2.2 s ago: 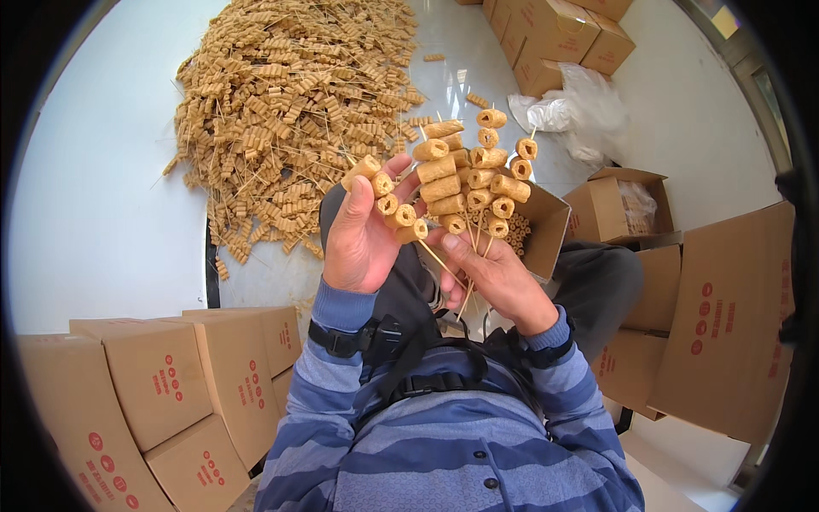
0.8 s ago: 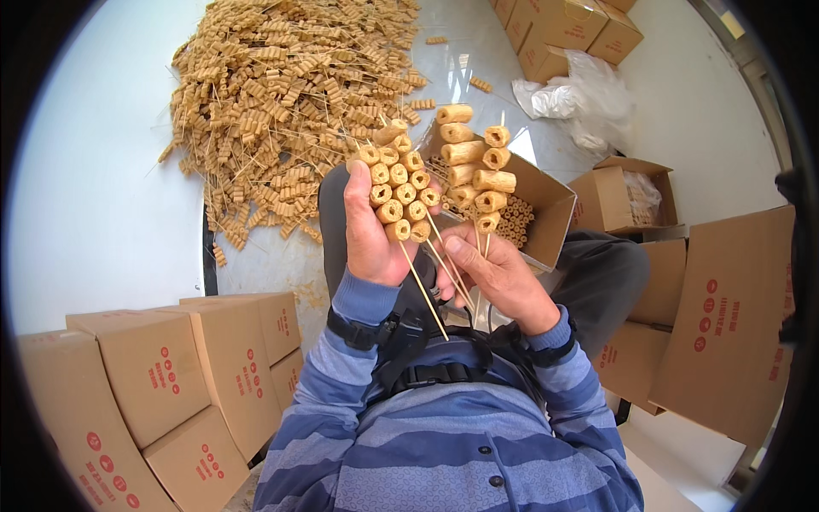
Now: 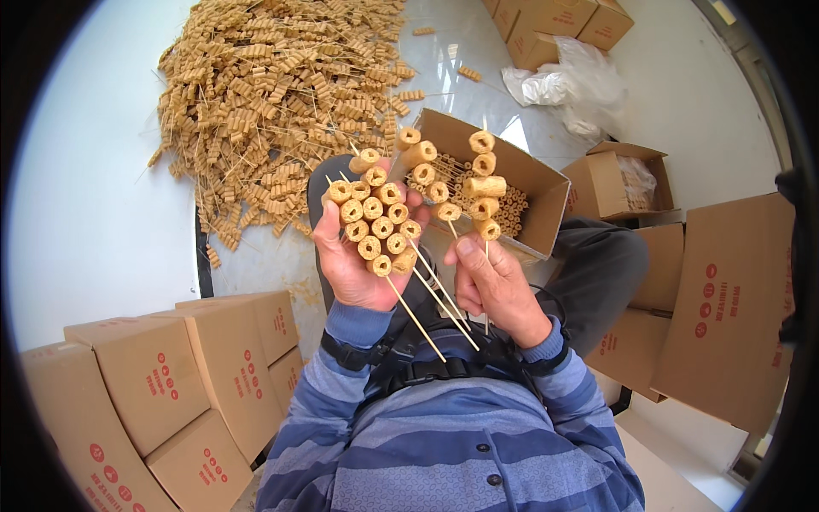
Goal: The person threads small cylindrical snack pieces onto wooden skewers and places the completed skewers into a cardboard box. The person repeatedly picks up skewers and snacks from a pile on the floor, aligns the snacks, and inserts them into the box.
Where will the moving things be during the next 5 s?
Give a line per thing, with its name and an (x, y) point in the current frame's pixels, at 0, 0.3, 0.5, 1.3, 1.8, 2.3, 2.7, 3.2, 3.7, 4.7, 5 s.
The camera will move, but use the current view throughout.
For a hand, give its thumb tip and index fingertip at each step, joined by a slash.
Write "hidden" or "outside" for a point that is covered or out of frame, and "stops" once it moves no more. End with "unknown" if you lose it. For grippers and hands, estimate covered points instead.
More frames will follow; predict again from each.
bunch of golden snack-roll skewers: (397, 207) (399, 211) (404, 218) (403, 217) (399, 193) (437, 158) (500, 123) (479, 150) (467, 160) (434, 163) (432, 165)
left hand: (317, 203)/(381, 164) (324, 205)/(394, 169) (330, 204)/(404, 171) (341, 194)/(412, 164) (386, 202)/(382, 148) (424, 164)/(415, 117) (432, 167)/(435, 160) (428, 192)/(429, 184) (421, 197)/(427, 189) (428, 197)/(425, 195) (429, 197)/(424, 196)
right hand: (467, 239)/(450, 265) (451, 259)/(436, 291) (452, 256)/(435, 294) (443, 257)/(436, 302) (391, 255)/(430, 165) (430, 202)/(461, 134) (489, 138)/(521, 114) (474, 171)/(495, 139) (469, 182)/(482, 139) (441, 179)/(441, 145) (443, 180)/(442, 150)

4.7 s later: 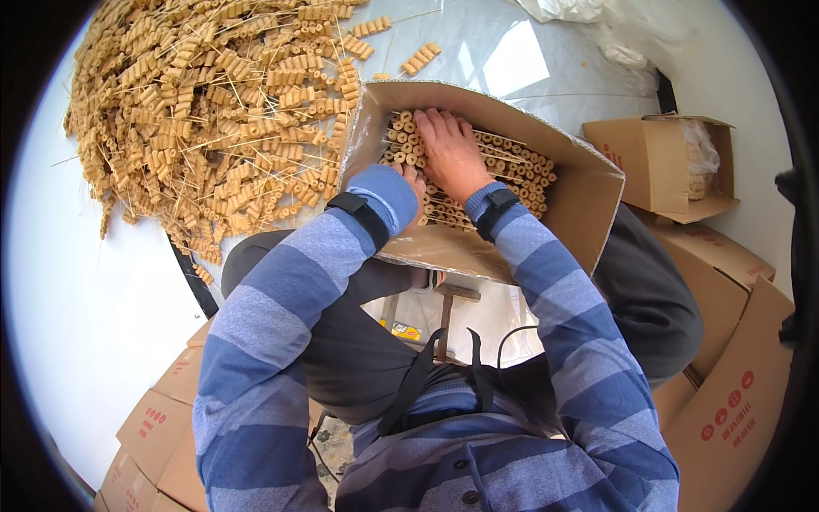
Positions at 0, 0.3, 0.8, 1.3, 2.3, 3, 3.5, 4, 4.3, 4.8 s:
bunch of golden snack-roll skewers: hidden hidden hidden hidden hidden hidden hidden (244, 159) (157, 176) (191, 88)
left hand: (413, 191)/(410, 180) (414, 191)/(410, 183) (411, 187)/(411, 169) (259, 273)/(255, 259) (276, 214)/(275, 210) (288, 179)/(280, 170) (297, 174)/(291, 176) (257, 170)/(256, 174) (214, 221)/(199, 212) (264, 285)/(236, 275)
right hand: (429, 159)/(420, 111) (433, 158)/(425, 112) (452, 151)/(459, 118) (449, 141)/(456, 122) (473, 139)/(476, 134) (490, 178)/(491, 172) (491, 189)/(491, 183) (436, 168)/(437, 173) (237, 184)/(254, 200) (206, 176)/(211, 184)

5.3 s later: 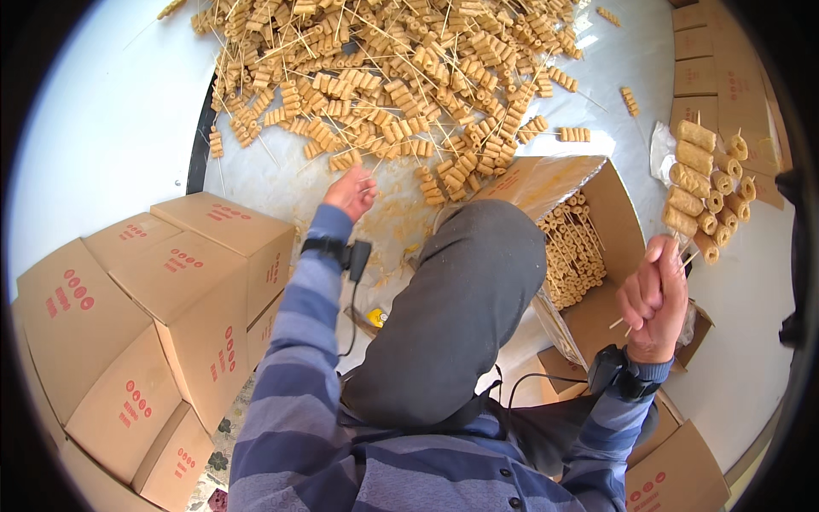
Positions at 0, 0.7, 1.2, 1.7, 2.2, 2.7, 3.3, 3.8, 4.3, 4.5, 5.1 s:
bunch of golden snack-roll skewers: (706, 189) (675, 190) (666, 205) (643, 226) (618, 357) (595, 415) (593, 424) (583, 428) (542, 408) (558, 410) (547, 427)
left hand: (354, 162)/(366, 173) (374, 198)/(378, 202) (375, 148)/(376, 148) (413, 171)/(416, 185) (553, 388)/(557, 374) (522, 395)/(614, 346) (551, 446)/(610, 398) (562, 457)/(611, 386) (499, 416)/(576, 379) (507, 415)/(585, 371) (497, 434)/(589, 397)
right hand: (675, 244)/(652, 248) (645, 246)/(622, 257) (637, 261)/(613, 273) (604, 289)/(568, 280) (551, 401)/(516, 394) (538, 446)/(502, 438) (563, 445)/(529, 428) (549, 437)/(519, 456) (567, 434)/(538, 411) (569, 437)/(539, 422) (543, 449)/(508, 446)

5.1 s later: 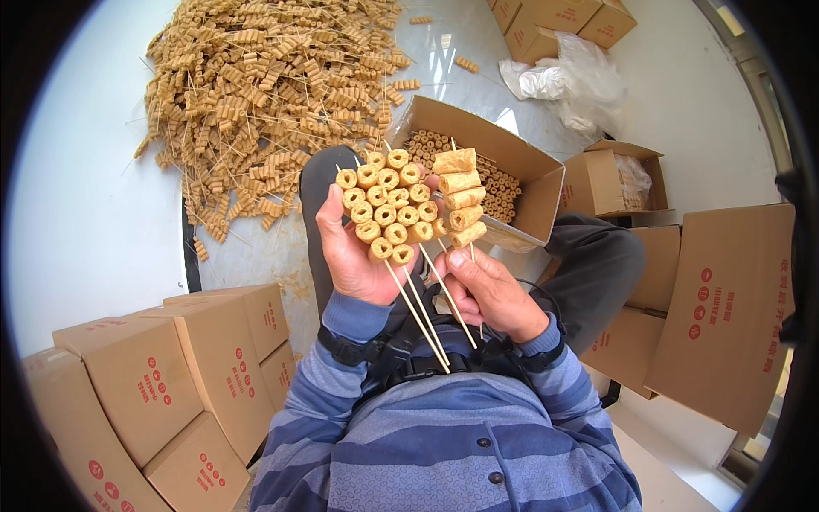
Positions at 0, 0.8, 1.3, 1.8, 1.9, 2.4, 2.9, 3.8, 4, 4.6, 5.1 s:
bunch of golden snack-roll skewers: (403, 205) (405, 203) (373, 202) (444, 189) (458, 181) (507, 185) (499, 220) (494, 225) hidden hidden hidden
left hand: (328, 188)/(396, 159) (328, 189)/(396, 161) (300, 197)/(370, 158) (439, 208)/(429, 164) (462, 198)/(445, 156) (492, 199)/(520, 163) (490, 239)/(514, 209) (487, 229)/(505, 219) (525, 208)/(533, 185) (276, 216)/(281, 223) (293, 203)/(302, 215)
right hand: (454, 253)/(432, 276) (447, 247)/(437, 248) (444, 262)/(439, 231) (436, 240)/(477, 176) (449, 229)/(488, 170) (477, 244)/(501, 191) (489, 241)/(500, 207) (482, 248)/(485, 222) (485, 242)/(484, 224) (443, 202)/(435, 190) (431, 201)/(423, 191)

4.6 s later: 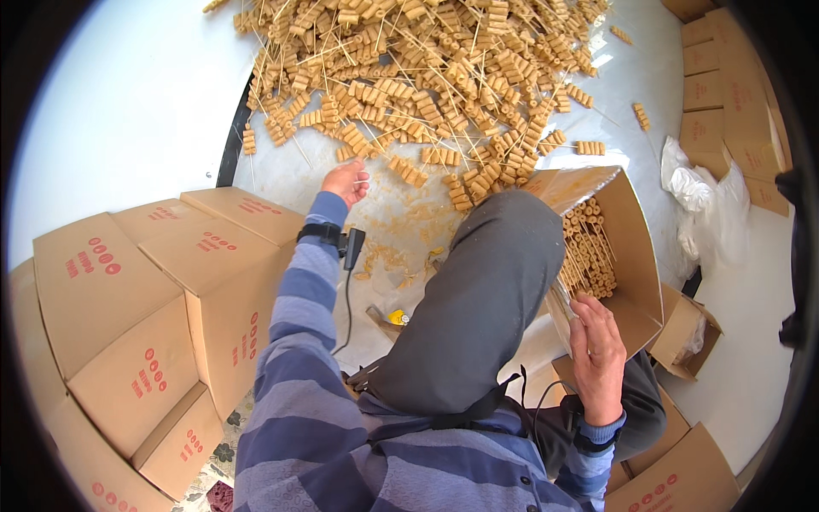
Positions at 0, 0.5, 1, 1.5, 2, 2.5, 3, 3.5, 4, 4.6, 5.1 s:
bunch of golden snack-roll skewers: hidden (368, 145) (362, 104) (564, 73) (695, 148) (579, 162) (658, 207) (650, 214) (625, 205) (630, 220) (654, 242)
left hand: (360, 155)/(362, 165) (383, 140)/(386, 159) (388, 126)/(395, 136) (472, 231)/(464, 259) (488, 258)/(492, 242) (555, 288)/(568, 275) (390, 201)/(393, 177) (384, 144)/(396, 156) (389, 153)/(391, 157) (431, 161)/(430, 159) (397, 114)/(386, 122)
right hand: (578, 325)/(579, 306) (566, 307)/(565, 288) (579, 283)/(576, 260) (545, 159)/(499, 160) (679, 192)/(648, 189) (585, 232)/(553, 232) (637, 251)/(617, 245) (636, 256)/(620, 259) (614, 250)/(598, 254) (618, 263)/(601, 268) (633, 291)/(611, 288)

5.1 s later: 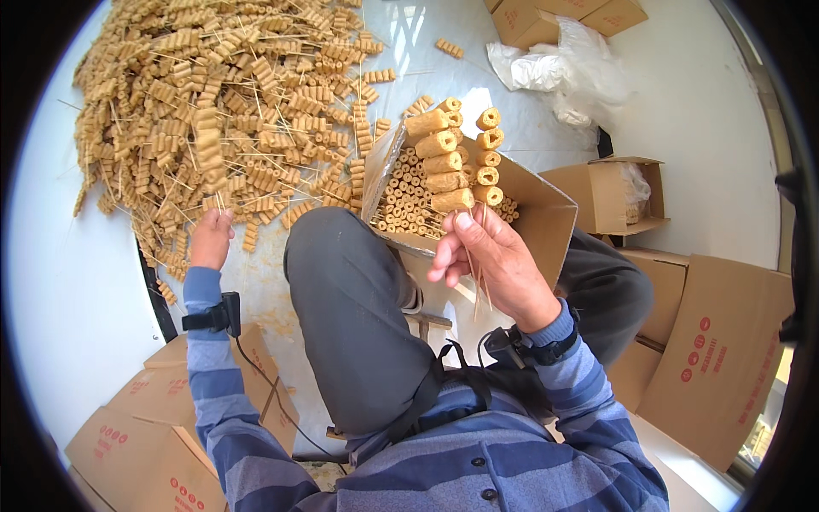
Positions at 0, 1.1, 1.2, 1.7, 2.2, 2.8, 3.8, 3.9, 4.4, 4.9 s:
bunch of golden snack-roll skewers: (453, 156) (503, 252) (478, 280) (451, 302) (460, 304) (440, 315) (449, 328) (445, 329) (443, 306) (525, 270)
left hand: (232, 211)/(230, 221) (437, 337)/(432, 281) (433, 336)/(437, 270) (390, 316)/(419, 254) (384, 319)/(421, 254) (359, 320)/(412, 266) (372, 336)/(438, 273) (374, 336)/(437, 272) (391, 320)/(452, 247) (533, 288)/(511, 239)
right hand: (465, 213)/(445, 226) (509, 309)/(484, 313) (492, 325)/(466, 326) (474, 350)/(458, 355) (484, 352)/(465, 359) (482, 352)/(456, 354) (498, 356)/(473, 362) (491, 359)/(468, 372) (479, 368)/(459, 349) (505, 324)/(557, 257)

